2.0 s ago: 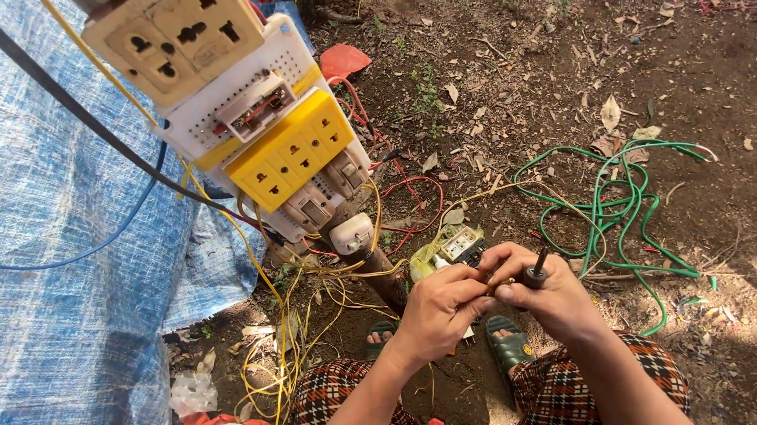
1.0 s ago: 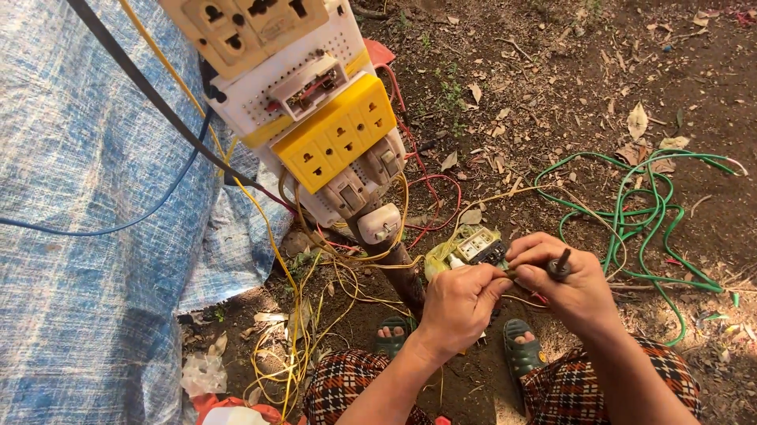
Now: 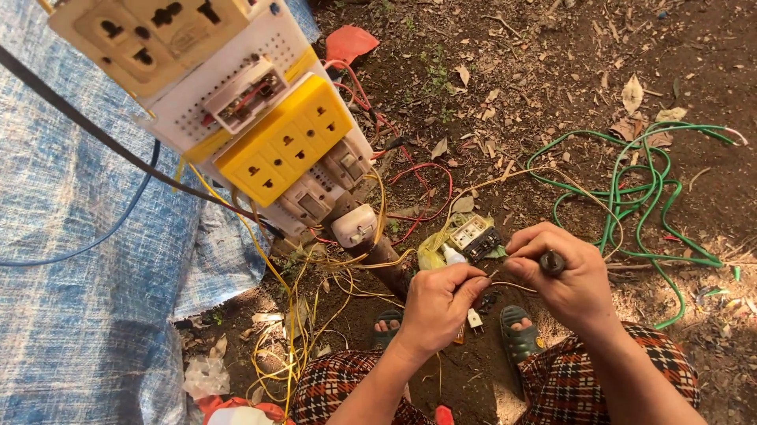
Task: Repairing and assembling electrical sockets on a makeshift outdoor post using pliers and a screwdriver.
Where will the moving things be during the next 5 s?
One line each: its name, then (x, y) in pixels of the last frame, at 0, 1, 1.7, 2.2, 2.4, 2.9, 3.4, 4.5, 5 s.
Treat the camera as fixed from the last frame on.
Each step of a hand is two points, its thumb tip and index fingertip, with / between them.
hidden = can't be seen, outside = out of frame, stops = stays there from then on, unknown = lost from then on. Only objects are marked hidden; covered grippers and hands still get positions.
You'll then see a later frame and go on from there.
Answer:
black-handled screwdriver: (551, 262) (542, 264) (555, 243) (575, 222) (560, 223) (554, 237) (548, 245) (543, 261) (544, 259)
small dark electrical part: (496, 270) (490, 281) (517, 265) (501, 279) (476, 276) (507, 257) (505, 260) (492, 268) (490, 266)
left hand: (488, 281)/(488, 282) (498, 295)/(493, 268) (516, 279)/(520, 276) (501, 279)/(508, 273) (476, 287)/(488, 244) (507, 273)/(497, 282) (510, 272)/(497, 290) (511, 295)/(512, 289) (513, 298)/(506, 294)
right hand: (503, 264)/(516, 267) (496, 274)/(507, 279) (524, 252)/(529, 259) (544, 219)/(537, 225) (526, 230)/(522, 234) (523, 243)/(520, 250) (517, 245)/(515, 257) (506, 270)/(507, 275) (508, 273)/(500, 273)

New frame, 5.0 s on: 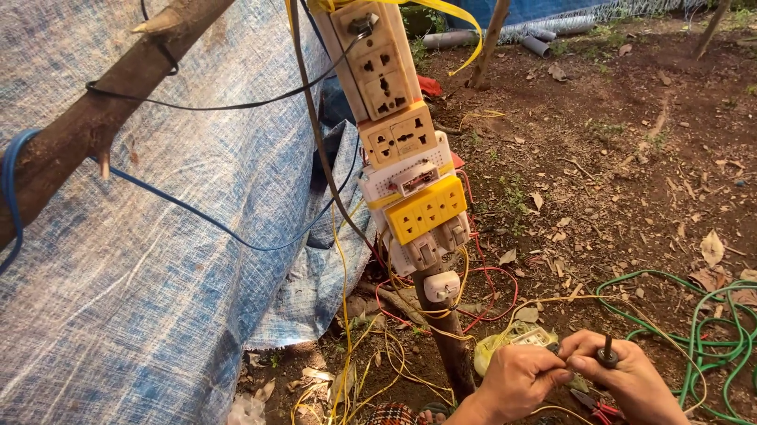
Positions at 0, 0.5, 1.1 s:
left hand: (574, 375)/(567, 373) (565, 361)/(560, 368) (567, 374)/(570, 368)

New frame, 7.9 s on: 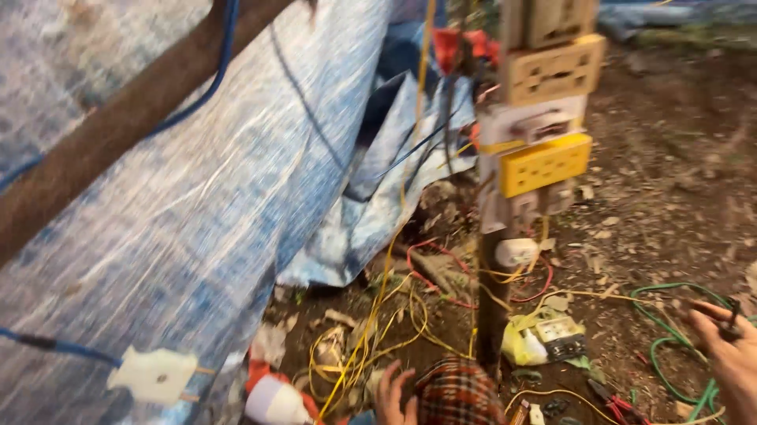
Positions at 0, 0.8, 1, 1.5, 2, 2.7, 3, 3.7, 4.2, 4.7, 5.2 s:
black-handled screwdriver: (730, 329) (672, 95) (644, 75) (610, 86) (595, 99) (593, 89) (691, 85) (593, 113) (575, 107) (560, 109) (560, 107)
left hand: (415, 389)/(410, 373) (551, 111)/(529, 63) (560, 99)/(539, 49) (553, 99)/(517, 60) (544, 98)/(493, 56) (547, 102)/(491, 57) (555, 99)/(503, 50) (534, 107)/(497, 57) (537, 104)/(495, 65) stops
right hand: (691, 309)/(687, 302) (620, 92)/(619, 83) (598, 81)/(592, 73) (580, 82)/(574, 81) (582, 98)/(571, 77) (581, 91)/(563, 72) (668, 94)/(668, 51) (603, 126)/(597, 100) (592, 126)/(589, 98) (592, 137)/(575, 97) (592, 134)/(579, 116)

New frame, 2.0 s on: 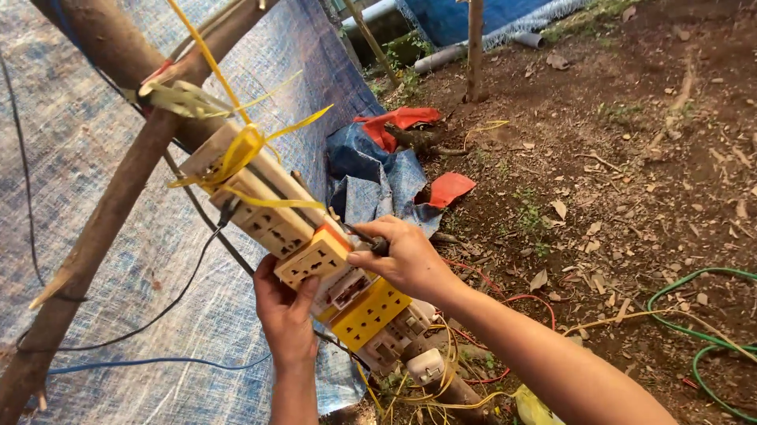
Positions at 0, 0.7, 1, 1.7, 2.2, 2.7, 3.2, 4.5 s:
black-handled screwdriver: (374, 243) (366, 237) (418, 221) (326, 298) (317, 293) (322, 287) (318, 288) (325, 284)
right hand: (348, 259)/(352, 229) (340, 258)/(343, 229) (398, 241)/(393, 197) (334, 309)/(325, 286) (332, 308)/(321, 284) (347, 307)/(325, 276) (343, 307)/(328, 295) (331, 295)/(350, 305)

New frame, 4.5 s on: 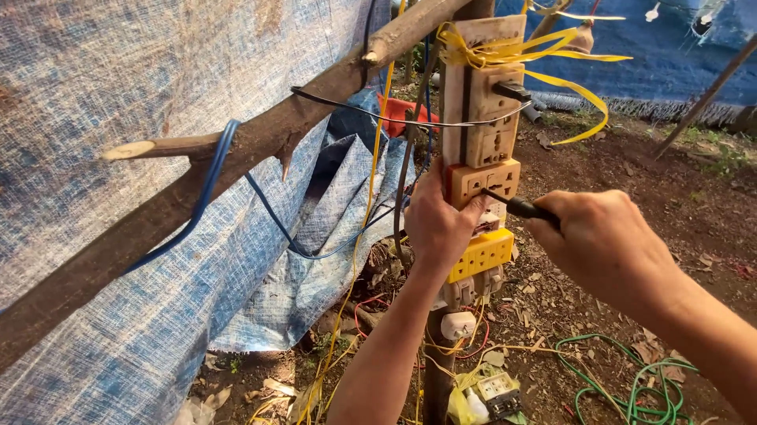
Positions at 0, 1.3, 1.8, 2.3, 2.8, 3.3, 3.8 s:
black-handled screwdriver: (520, 208) (511, 206) (512, 208) (504, 208) (497, 203) hidden hidden
right hand: (533, 219)/(537, 236) (524, 209)/(536, 218) (529, 220)/(536, 231) (530, 239)/(530, 234) (514, 238)/(516, 235) (527, 224)/(526, 212) (513, 231)/(509, 220)

